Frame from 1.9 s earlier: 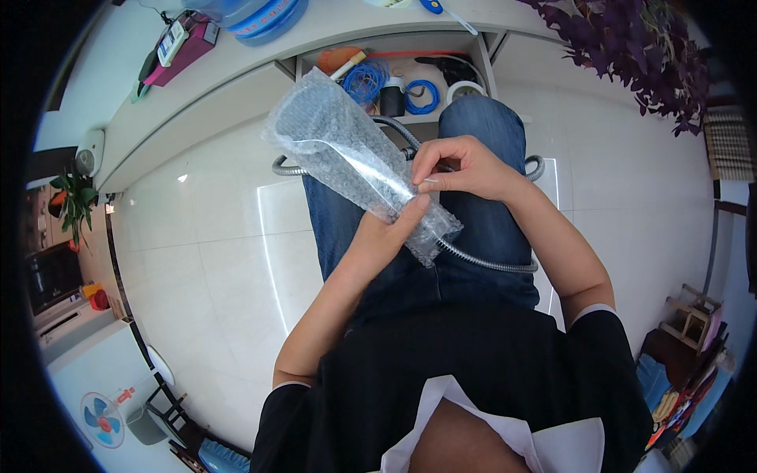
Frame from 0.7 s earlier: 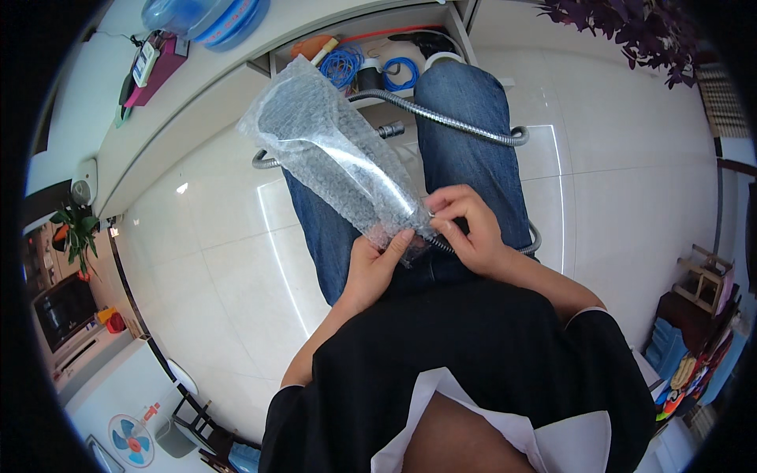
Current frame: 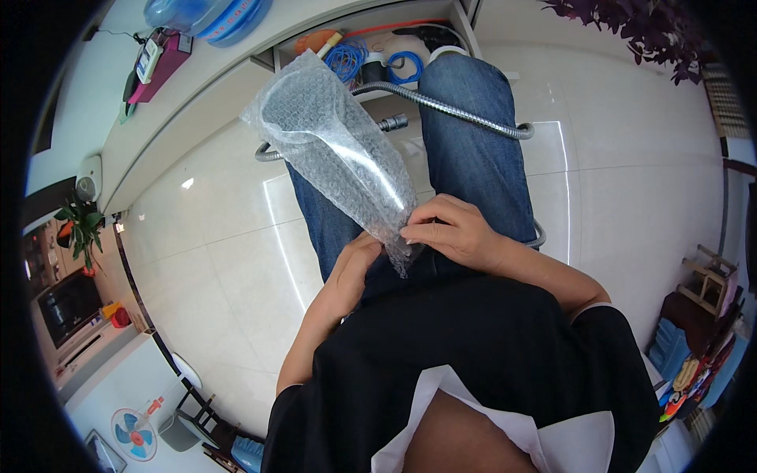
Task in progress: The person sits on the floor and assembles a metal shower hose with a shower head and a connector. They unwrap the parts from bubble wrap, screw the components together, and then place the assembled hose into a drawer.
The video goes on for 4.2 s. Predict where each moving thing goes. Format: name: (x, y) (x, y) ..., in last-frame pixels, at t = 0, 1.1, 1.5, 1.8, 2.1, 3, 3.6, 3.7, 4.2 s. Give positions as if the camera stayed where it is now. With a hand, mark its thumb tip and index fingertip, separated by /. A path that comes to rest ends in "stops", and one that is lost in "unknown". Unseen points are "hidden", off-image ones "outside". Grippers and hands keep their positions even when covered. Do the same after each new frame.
bubble-wrapped shower head: (337, 151) (334, 137) (339, 138) (340, 138) (343, 136) (362, 134) (390, 133) stops
flexible metal shower hose: (490, 125) (474, 119) (477, 118) (477, 117) (470, 115) (473, 115) (471, 113) (472, 113) (455, 107)
small white twist tie: (405, 234) (406, 230) (409, 229) (410, 226) (413, 223) (420, 214) (442, 210) (447, 210) (437, 206)
left hand: (386, 248)/(402, 232) (401, 231)/(402, 224) (407, 236)/(404, 231) (410, 236)/(410, 227) (420, 233)/(417, 221) (405, 225)/(398, 202) (430, 207)/(447, 201) stops
right hand: (418, 241)/(410, 232) (415, 238)/(413, 232) (422, 232)/(415, 225) (424, 233)/(415, 224) (425, 236)/(422, 215) (431, 216)/(431, 209) (449, 217)/(445, 204) (457, 219)/(447, 204) (470, 209)/(444, 198)

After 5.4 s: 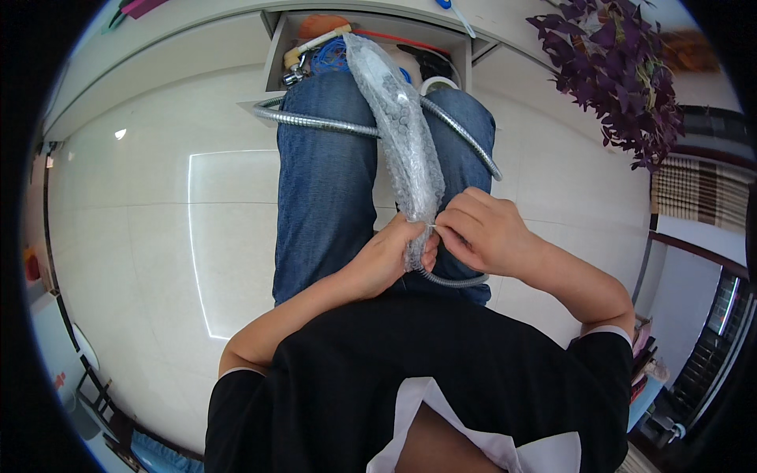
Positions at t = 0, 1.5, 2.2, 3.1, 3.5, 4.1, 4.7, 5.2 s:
small white twist tie: (432, 226) (432, 235) (424, 236) (425, 232) (428, 233) (422, 239) stops
right hand: (447, 234)/(449, 225) (436, 234)/(435, 241) (431, 234)/(430, 244) (431, 233)/(432, 239) (440, 249)/(437, 229) (424, 231)/(425, 245) (438, 245)/(430, 231) (430, 242)/(428, 231)

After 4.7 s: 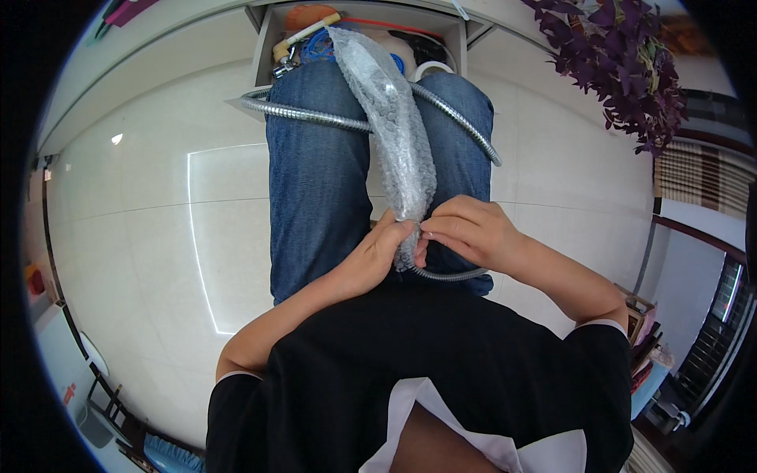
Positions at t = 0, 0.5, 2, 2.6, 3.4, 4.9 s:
bubble-wrapped shower head: (396, 132) (396, 133) (397, 120) (296, 193) (285, 208) (296, 182)
flexible metal shower hose: (470, 129) (470, 128) (486, 138) (491, 133) (468, 121) (408, 66)
small white twist tie: (419, 227) (418, 227) hidden hidden (379, 257) (389, 241)
left hand: (408, 222)/(424, 225) (407, 220)/(422, 226) (424, 238)/(431, 237) (301, 214)/(316, 142) (286, 202)/(293, 158) (287, 171)/(299, 129)
right hand: (437, 237)/(428, 223) (428, 234)/(426, 223) (431, 167)/(396, 154) (363, 241)/(349, 203) (343, 122)/(350, 107) (496, 60)/(452, 52)

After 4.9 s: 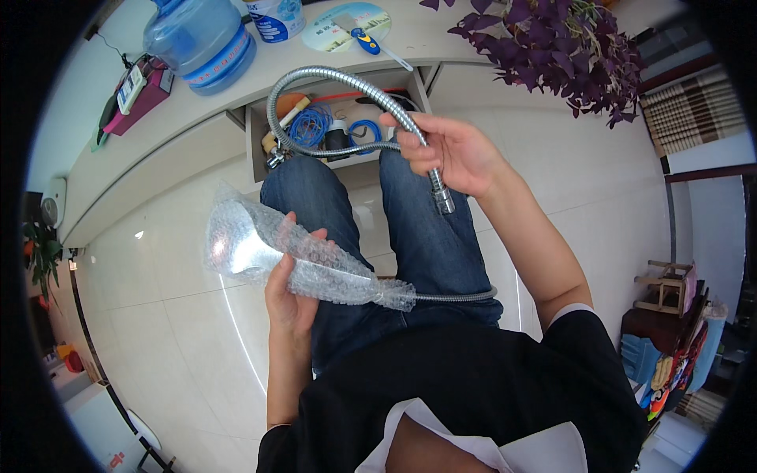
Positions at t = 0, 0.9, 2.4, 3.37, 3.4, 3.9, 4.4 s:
bubble-wrapped shower head: (296, 260) (256, 268) (247, 269) (242, 284) (245, 287) (259, 297) (249, 311)
flexible metal shower hose: (349, 149) (352, 143) (423, 80) (322, 90) (326, 111) (337, 168) (321, 184)
small white twist tie: (381, 292) hidden hidden (305, 296) (307, 299) (308, 301) (304, 322)
left hand: (284, 254)/(290, 217) (234, 260)/(250, 224) (226, 264)/(249, 230) (214, 272)/(228, 242) (217, 276)/(231, 247) (230, 288)/(235, 259) (220, 297)/(231, 262)
right hand: (416, 116)/(381, 123) (462, 187)/(452, 182) (497, 108)/(493, 121) (380, 131)/(366, 116) (371, 149)/(360, 132) (375, 199)/(355, 165) (356, 217)/(339, 186)

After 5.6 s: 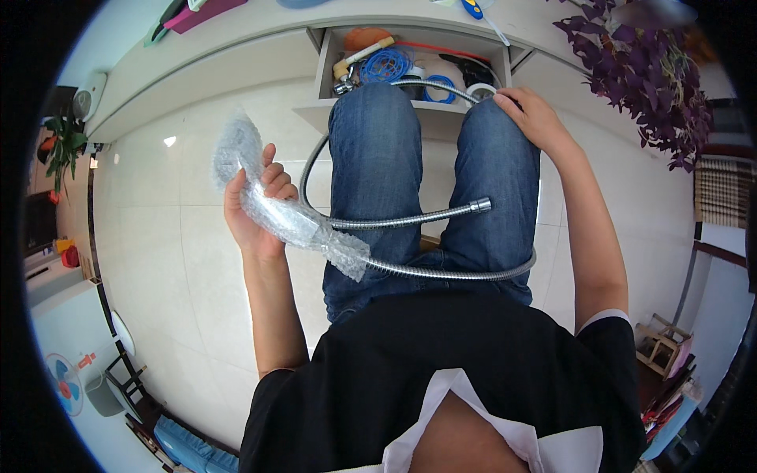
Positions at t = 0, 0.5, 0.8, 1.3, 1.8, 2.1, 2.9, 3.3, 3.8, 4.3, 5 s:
bubble-wrapped shower head: (272, 213) (275, 207) (274, 208) (277, 208) (280, 209) (281, 210) (306, 139) (368, 88) (255, 68) (154, 65) (221, 150)
flexible metal shower hose: (455, 91) (452, 90) (448, 90) (447, 92) (446, 93) (446, 93) (444, 96) (474, 98) (485, 106) (485, 107) (466, 102)
small white twist tie: hidden hidden hidden hidden hidden hidden (353, 173) (378, 137) hidden hidden hidden
right hand: (502, 96)/(501, 89) (538, 66)/(487, 59) (536, 68)/(483, 62) (514, 83)/(484, 74) (493, 101)/(478, 95) (485, 107)/(472, 100) (440, 257)/(420, 239) (445, 258)/(427, 220) (506, 261)/(505, 245) (543, 213)/(542, 195) (468, 212)/(454, 197)

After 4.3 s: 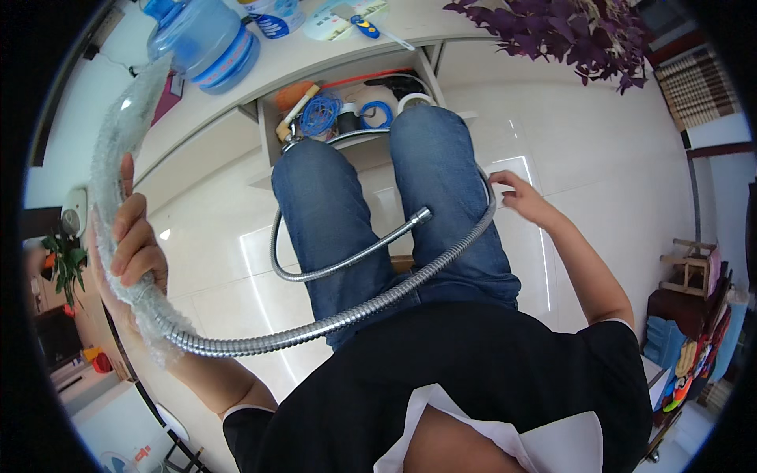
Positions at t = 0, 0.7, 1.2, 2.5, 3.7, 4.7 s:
bubble-wrapped shower head: (116, 207) (190, 246) (252, 223) (247, 177) (252, 226) (226, 247)
flexible metal shower hose: (376, 131) (361, 133) (368, 132) (367, 128) (444, 185) (316, 152)
left hand: (97, 205)/(133, 159) (178, 239)/(199, 209) (251, 204)/(260, 203) (250, 188)/(271, 168) (282, 263)/(288, 195) (239, 264)/(246, 227)
right hand: (503, 196)/(496, 178) (404, 229)/(391, 219) (473, 183)/(461, 170) (457, 111)/(457, 90) (345, 81)/(347, 72) (313, 308)/(293, 296)

